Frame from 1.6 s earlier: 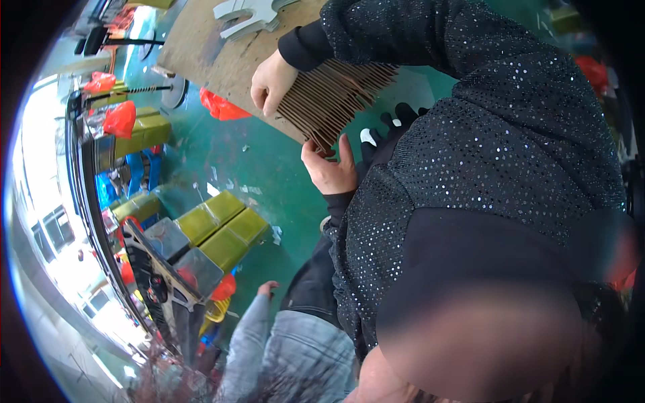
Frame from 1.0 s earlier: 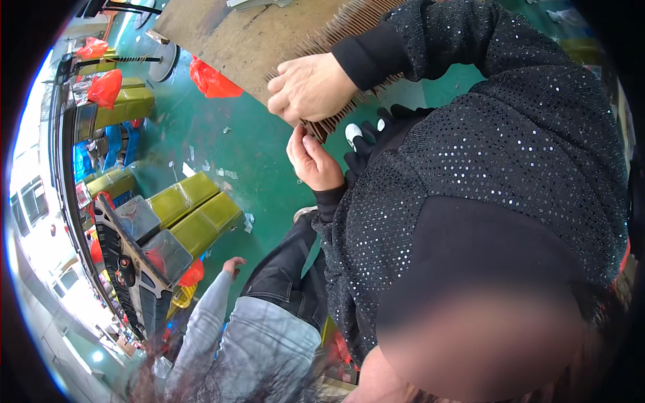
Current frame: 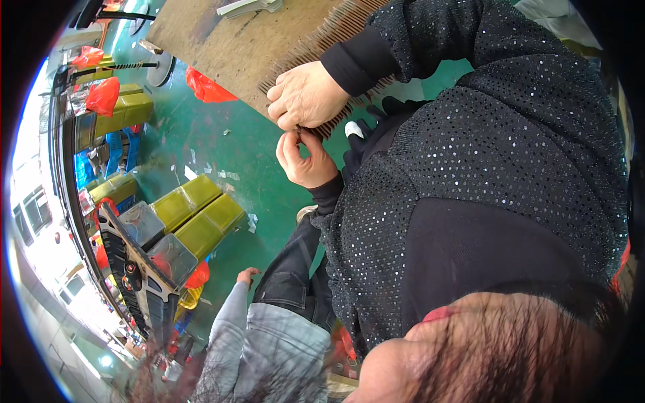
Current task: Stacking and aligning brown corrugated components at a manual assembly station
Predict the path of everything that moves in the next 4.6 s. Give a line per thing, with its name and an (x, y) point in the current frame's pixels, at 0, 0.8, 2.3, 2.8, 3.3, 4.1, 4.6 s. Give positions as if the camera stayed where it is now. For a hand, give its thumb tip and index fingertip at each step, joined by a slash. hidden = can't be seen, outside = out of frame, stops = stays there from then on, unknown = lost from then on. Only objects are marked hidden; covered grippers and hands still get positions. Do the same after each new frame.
left hand: (276, 167)/(266, 168) (292, 133)/(287, 134) (296, 130)/(293, 129) (296, 131)/(294, 129) (298, 133)/(294, 130) (301, 127)/(293, 125) (305, 125)/(296, 123)
right hand: (305, 122)/(298, 119) (294, 120)/(292, 119) (311, 113)/(303, 116) (310, 115)/(303, 117) (310, 114)/(303, 117) (304, 120)/(295, 118) (280, 105)/(274, 99)

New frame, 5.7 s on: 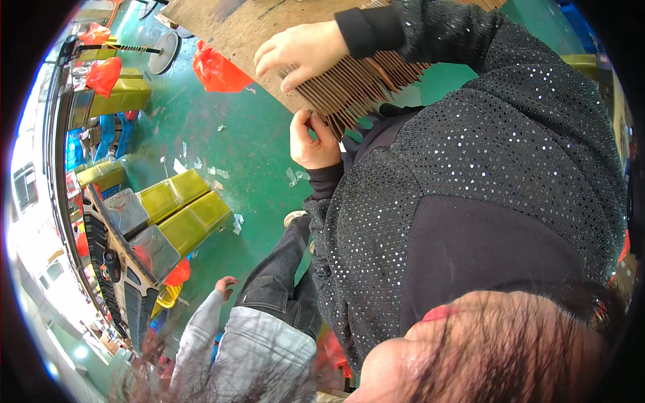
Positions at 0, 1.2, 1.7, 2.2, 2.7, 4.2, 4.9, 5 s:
left hand: (314, 114)/(306, 110) (315, 114)/(309, 111) (312, 114)/(304, 112) (303, 124)/(294, 117) (287, 129)/(279, 118) (525, 46)/(530, 32) unknown
right hand: (288, 89)/(273, 80) (318, 117)/(316, 107) (310, 117)/(310, 108) (302, 122)/(302, 118) (393, 43)/(392, 41) (534, 80)/(534, 77) (541, 28)/(540, 26) (536, 22)/(534, 21)

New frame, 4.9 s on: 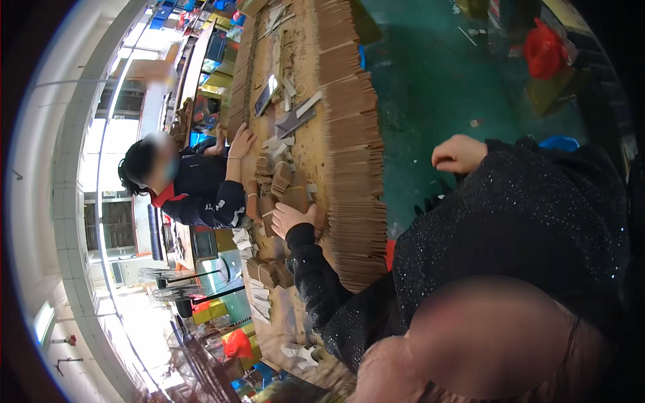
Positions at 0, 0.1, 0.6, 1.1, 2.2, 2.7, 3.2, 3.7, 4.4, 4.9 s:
bundle of brown cardboard pieces: (295, 196) (297, 197) (298, 206) (315, 194) (329, 274) (316, 283) (326, 298) (350, 315) (351, 324) (376, 376)
yellow rubber band: hidden hidden (298, 214) (334, 225) hidden hidden (320, 297) (350, 310) (363, 318) (389, 360)
left hand: (312, 208)/(277, 205) (313, 207)/(280, 206) (317, 225)/(290, 233) (367, 210)/(351, 225) (327, 286)/(320, 260) (317, 293)/(308, 262) (328, 306)/(318, 278) (350, 320)/(345, 291) (372, 313)/(369, 291) (397, 353)/(392, 335)
right hand: (442, 167)/(439, 164) (433, 165)/(430, 163) (391, 164)/(388, 165) (341, 213)/(329, 220) (360, 276)/(312, 267) (354, 289)/(312, 276) (341, 283)/(322, 282) (350, 300)/(344, 296) (362, 304)/(358, 299) (388, 350)/(385, 346)

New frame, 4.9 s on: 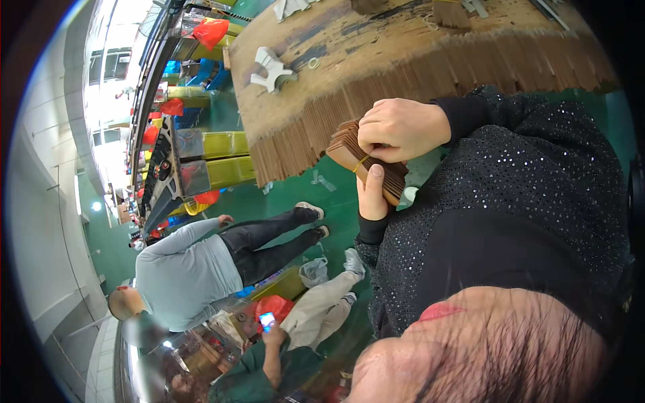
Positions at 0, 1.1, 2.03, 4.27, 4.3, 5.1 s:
bundle of brown cardboard pieces: (367, 161) (302, 170) (297, 173) (212, 176) (211, 171) (209, 112)
yellow rubber band: (361, 162) (278, 184) (275, 186) hidden hidden (319, 70)
left hand: (373, 166)/(382, 147) (301, 168)/(326, 155) (309, 181)/(327, 166) (211, 188)/(222, 171) (211, 185)/(222, 167) (210, 120)/(224, 112)
right hand: (374, 154)/(378, 147) (304, 163)/(307, 158) (303, 166)/(302, 158) (273, 76)/(276, 64) (276, 75)/(278, 63) (299, 75)/(295, 52)

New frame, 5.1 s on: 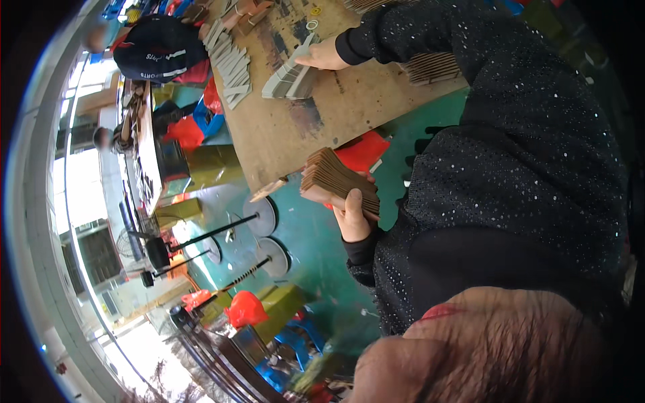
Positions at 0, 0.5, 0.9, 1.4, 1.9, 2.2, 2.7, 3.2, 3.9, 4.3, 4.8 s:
bundle of brown cardboard pieces: (339, 184) (277, 134) (282, 110) (313, 89) (313, 87) (308, 84) (293, 100) stops
stack of grey Y-shaped cutouts: (292, 73) (282, 23) (289, 21) stops
bunch of grey cardboard strips: (237, 89) (237, 89) (237, 89) (237, 89) (237, 89) (237, 89) (237, 89) (241, 90) (254, 92) (255, 139) (309, 119)
left hand: (356, 190)/(351, 171) (294, 133)/(304, 122) (304, 100)/(302, 94) (335, 111)/(313, 75) (343, 117)/(313, 72) (352, 115)/(312, 80) (342, 133)/(302, 105) (326, 169)/(291, 155) (300, 161)/(271, 150) (251, 150)/(258, 143) (300, 142)/(301, 134)
right hand: (321, 63)/(291, 60) (295, 32)/(287, 20) (285, 123)/(282, 107) (342, 100)/(314, 67) (331, 98)/(318, 66) (330, 99)/(324, 66) (257, 92)/(245, 80) (253, 93)/(241, 73) (259, 99)/(259, 89) (259, 158)/(256, 149) (314, 136)/(315, 118)

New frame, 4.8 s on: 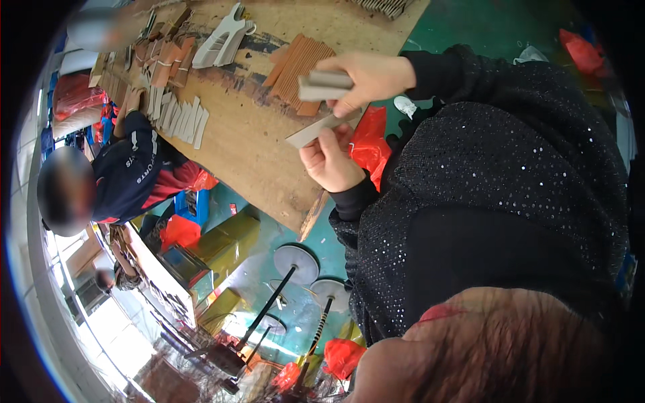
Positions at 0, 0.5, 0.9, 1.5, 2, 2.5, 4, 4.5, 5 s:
bunch of grey cardboard strips: (324, 86) (309, 91) (312, 80) (315, 54) (291, 97) (296, 98) (286, 101) (297, 98) (299, 92)
single grey cardboard strip: (314, 130) (308, 113) (302, 119) (305, 122) stops
left hand: (320, 130)/(315, 123) (339, 107)/(324, 95) (325, 104)/(310, 92) (327, 101)/(316, 94) (329, 99)/(321, 93) (326, 99)/(320, 93) (324, 101)/(317, 98) (326, 100)/(317, 92) (326, 103)/(314, 93)
right hand: (336, 107)/(323, 91) (322, 88)/(310, 80) (323, 83)/(310, 70) (322, 65)/(301, 51) (302, 93)/(286, 88) (313, 90)/(297, 86) (298, 90)/(279, 92) (307, 87)/(292, 89) (317, 86)/(296, 86)

